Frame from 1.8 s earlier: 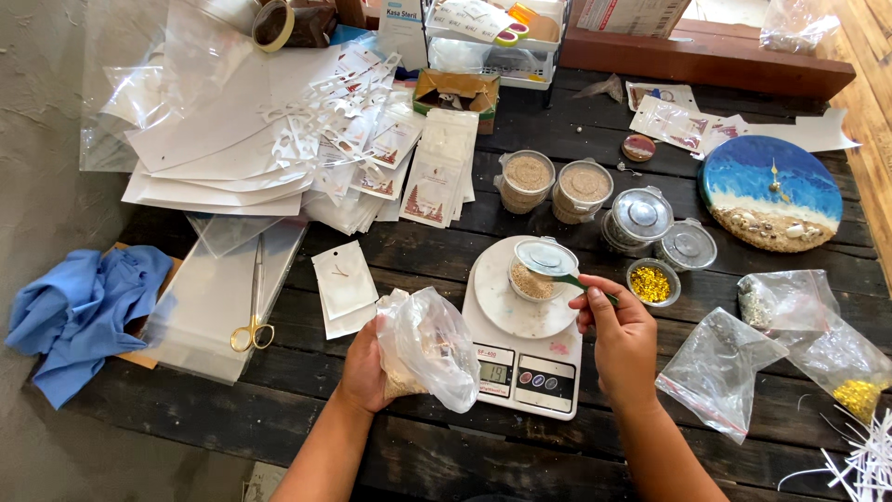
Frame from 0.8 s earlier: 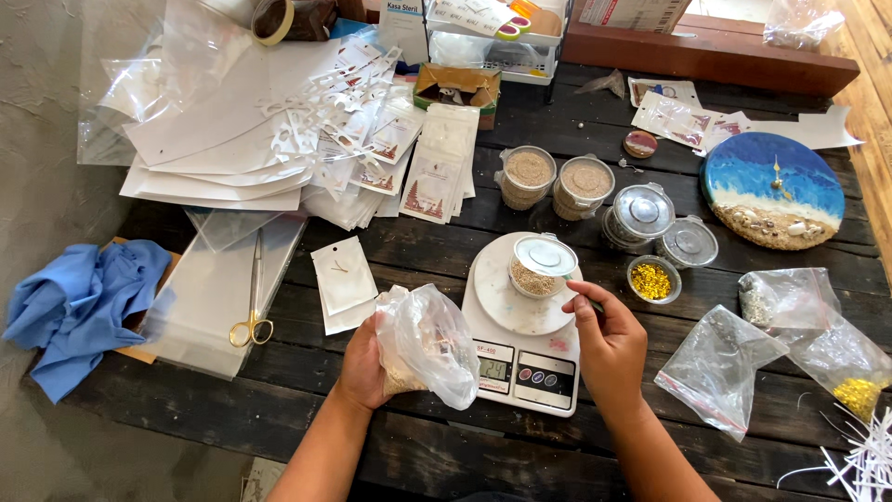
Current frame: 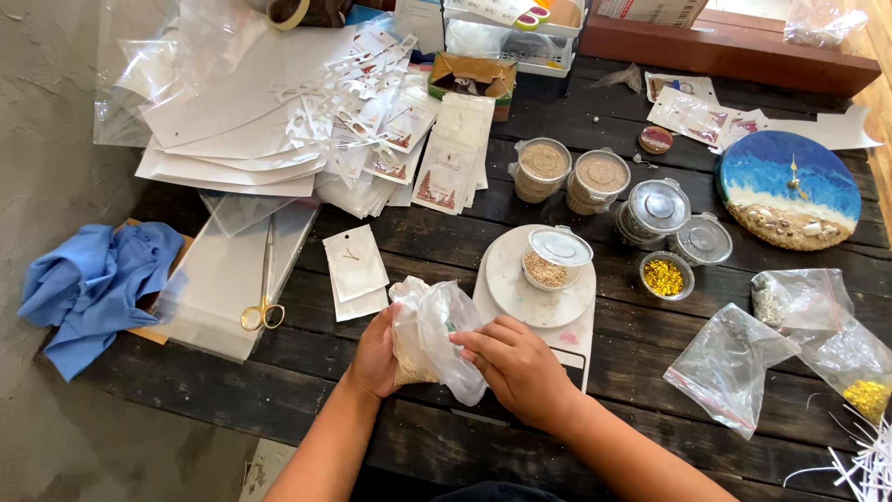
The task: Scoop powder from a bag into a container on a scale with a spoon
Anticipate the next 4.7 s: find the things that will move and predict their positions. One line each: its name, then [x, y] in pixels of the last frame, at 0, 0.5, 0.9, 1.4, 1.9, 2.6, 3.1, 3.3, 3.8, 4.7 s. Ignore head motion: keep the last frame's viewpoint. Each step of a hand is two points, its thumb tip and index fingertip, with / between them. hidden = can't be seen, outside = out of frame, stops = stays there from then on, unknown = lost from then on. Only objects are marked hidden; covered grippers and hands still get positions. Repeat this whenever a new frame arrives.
green plastic spoon: [461, 336] [464, 344] [470, 342] [478, 338] [485, 335] [491, 328] [504, 318] [538, 308] [592, 277] [589, 271]
left hand: [397, 303]/[441, 303] [401, 304]/[445, 290] [402, 304]/[447, 291] [405, 307]/[449, 288] [396, 300]/[443, 288] [395, 298]/[442, 291] [390, 295]/[442, 287] [388, 295]/[444, 285] stops
right hand: [466, 353]/[453, 339] [472, 336]/[456, 343] [467, 333]/[457, 349] [475, 331]/[457, 332] [507, 324]/[484, 331] [521, 322]/[496, 323] [542, 316]/[519, 315] [577, 312]/[555, 305] [626, 285]/[608, 271] [617, 279]/[599, 260]

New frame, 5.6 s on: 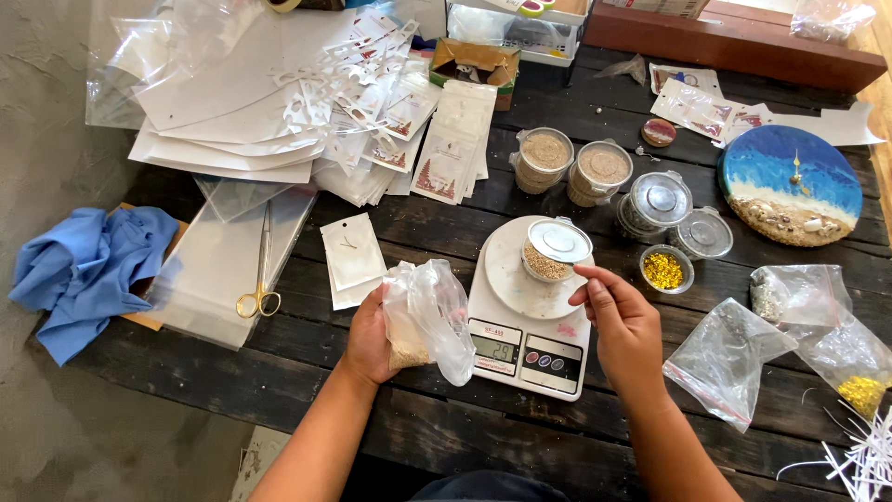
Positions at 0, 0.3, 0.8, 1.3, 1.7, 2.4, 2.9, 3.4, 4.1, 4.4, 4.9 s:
clear plastic bag of beige granules: [425, 319] [426, 319] [426, 320] [461, 351] [474, 366] [475, 374] [482, 367] [468, 343] [485, 306] [481, 304] [442, 274]
green plastic spoon: [580, 273] [572, 268] [568, 271] [469, 325] [490, 354] [491, 362] [498, 363] [520, 323] [545, 295] [551, 290] [574, 282]
left hand: [388, 276]/[438, 273] [390, 277]/[438, 272] [392, 278]/[439, 272] [423, 306]/[469, 294] [442, 314]/[479, 315] [438, 321]/[480, 338] [445, 318]/[482, 316] [436, 300]/[483, 282] [451, 262]/[493, 243] [445, 259]/[487, 242] [408, 242]/[453, 229]
right hand: [596, 284]/[579, 267] [593, 285]/[578, 268] [590, 305]/[579, 283] [517, 352]/[501, 334] [515, 356]/[516, 381] [510, 371]/[492, 366] [502, 373]/[486, 360] [548, 314]/[526, 310] [574, 289]/[554, 283] [581, 286]/[560, 280] [606, 281]/[586, 272]

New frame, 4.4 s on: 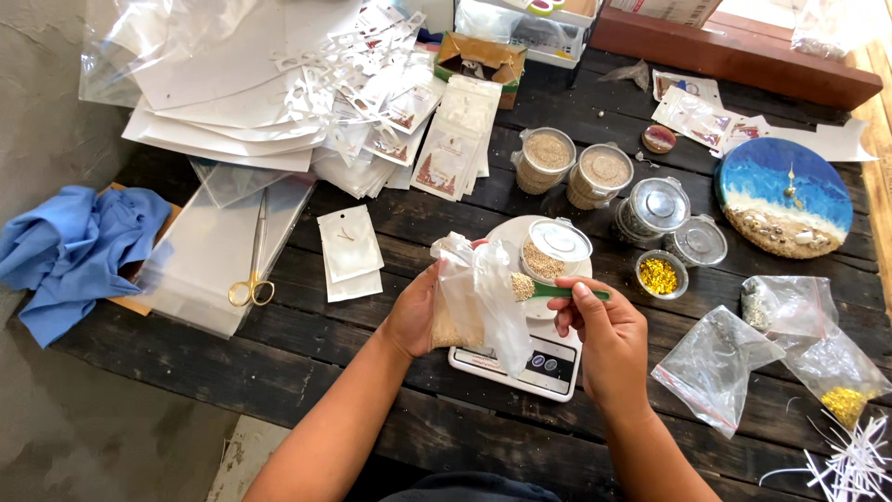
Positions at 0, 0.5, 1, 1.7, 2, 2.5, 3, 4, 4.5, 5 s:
clear plastic bag of beige granules: [478, 301] [440, 270] [426, 259] stops
green plastic spoon: [549, 290] [572, 283] [587, 268] [591, 264] [588, 265] [588, 265] [591, 264] [588, 265] [569, 276] [561, 290]
left hand: [444, 255]/[486, 240] [407, 236]/[453, 225] [395, 236]/[430, 224] [393, 240]/[423, 229] [391, 238]/[425, 225] [391, 243]/[419, 229] [391, 240]/[426, 225] stops
right hand: [579, 287]/[559, 280] [604, 284]/[585, 274] [617, 272]/[601, 261] [619, 268]/[604, 257] [616, 268]/[603, 257] [616, 269]/[603, 257] [618, 270]/[605, 257] [608, 275]/[602, 259] [586, 282]/[576, 274] [582, 314]/[572, 297]

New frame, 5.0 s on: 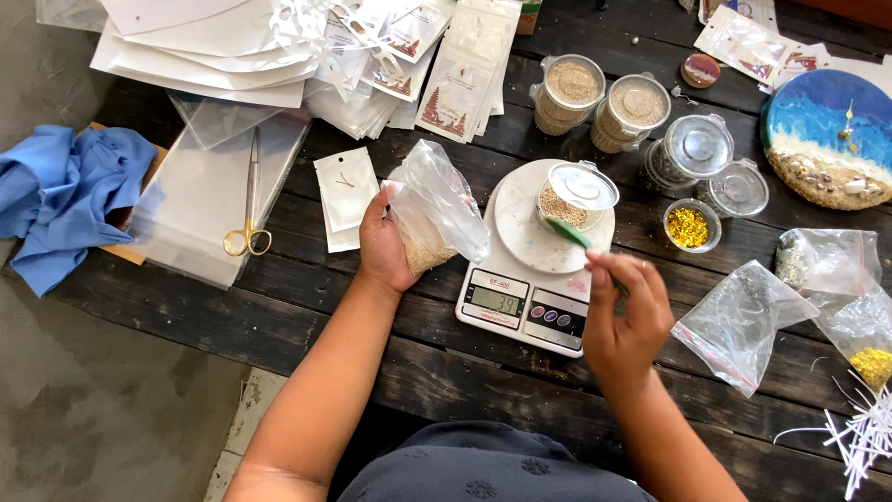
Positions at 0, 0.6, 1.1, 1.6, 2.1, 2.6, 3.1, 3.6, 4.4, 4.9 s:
clear plastic bag of beige granules: [435, 206] [489, 308] [471, 316] [444, 327] [442, 320] [436, 323] [446, 305] [438, 293] [436, 287] [439, 303]
green plastic spoon: [583, 241] [501, 298] [519, 319] [474, 300] [453, 303] [451, 298] [460, 289] [470, 279] [462, 271] [472, 305]
left hand: [395, 186]/[435, 168] [430, 279]/[492, 217] [428, 301]/[469, 253] [378, 275]/[362, 241] [412, 309]/[410, 321] [349, 271]/[376, 265] [381, 252]/[391, 242] [335, 249]/[345, 240] [418, 329]/[391, 270] [418, 354]/[419, 292]
right hand: [605, 268]/[594, 249] [559, 324]/[537, 303] [548, 322]/[530, 316] [498, 297]/[479, 293] [473, 312]/[455, 299] [465, 293]/[440, 292] [483, 281]/[466, 288] [510, 267]/[489, 278] [484, 264]/[467, 287] [484, 310]/[476, 294]

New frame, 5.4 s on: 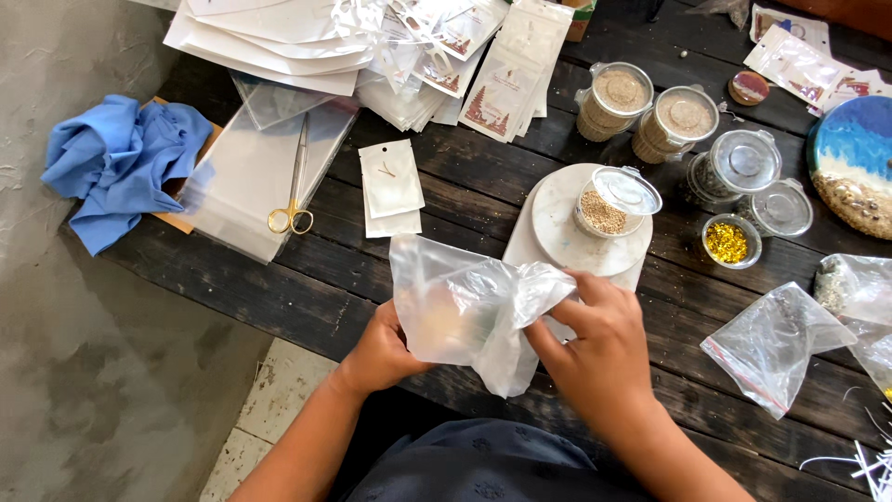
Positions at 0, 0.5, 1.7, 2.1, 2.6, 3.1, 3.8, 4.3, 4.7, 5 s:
clear plastic bag of beige granules: [474, 310] [479, 316] [491, 294] [494, 293] [497, 290] [492, 279] [484, 268] [480, 266] stops
green plastic spoon: [499, 321] hidden [557, 301] [561, 304] [564, 302] [597, 287] [673, 264] [671, 256] [662, 230] [664, 224]
left hand: [453, 356]/[451, 307] [475, 358]/[467, 315] [486, 338]/[476, 286] [485, 335]/[478, 283] [484, 332]/[484, 281] [480, 323]/[479, 274] [465, 309]/[463, 256] [460, 308]/[461, 256] [449, 301]/[451, 252] [450, 299]/[455, 256]
right hand: [529, 315]/[545, 327] [503, 331]/[507, 319] [585, 299]/[573, 322] [588, 301]/[574, 323] [590, 299]/[577, 323] [635, 288]/[618, 311] [712, 272]/[690, 289] [708, 261]/[686, 278] [695, 235]/[675, 250] [696, 227]/[676, 245]

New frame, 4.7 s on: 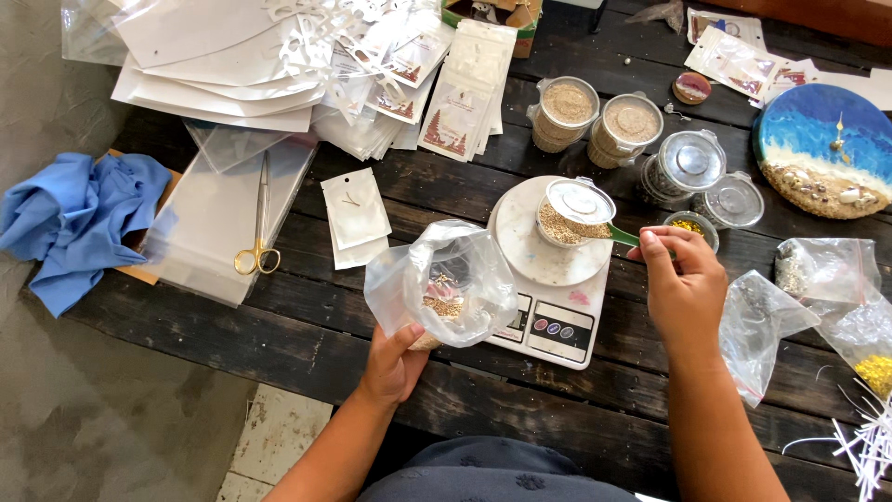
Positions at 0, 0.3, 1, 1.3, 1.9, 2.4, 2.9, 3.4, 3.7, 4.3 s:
clear plastic bag of beige granules: [442, 286] [442, 285] [437, 281] [436, 280] [436, 279] [436, 278] [440, 283] [456, 317] [468, 364] [481, 381]
green plastic spoon: [619, 234] [619, 229] [605, 229] [609, 225] [609, 223] [606, 224] [588, 262] [522, 333] [484, 372] hidden
left hand: [420, 326]/[419, 275] [420, 324]/[423, 279] [413, 316]/[412, 275] [411, 316]/[413, 277] [413, 314]/[413, 275] [412, 319]/[420, 279] [420, 321]/[417, 271] [452, 353]/[450, 319] [470, 406]/[469, 365] [485, 413]/[480, 367]
right hand: [649, 236]/[633, 253] [648, 229]/[633, 248] [630, 225]/[617, 243] [634, 221]/[621, 238] [630, 220]/[619, 236] [620, 239]/[626, 237] [616, 280]/[608, 280] [496, 357]/[499, 344] [503, 384]/[516, 396] [504, 404]/[515, 410]

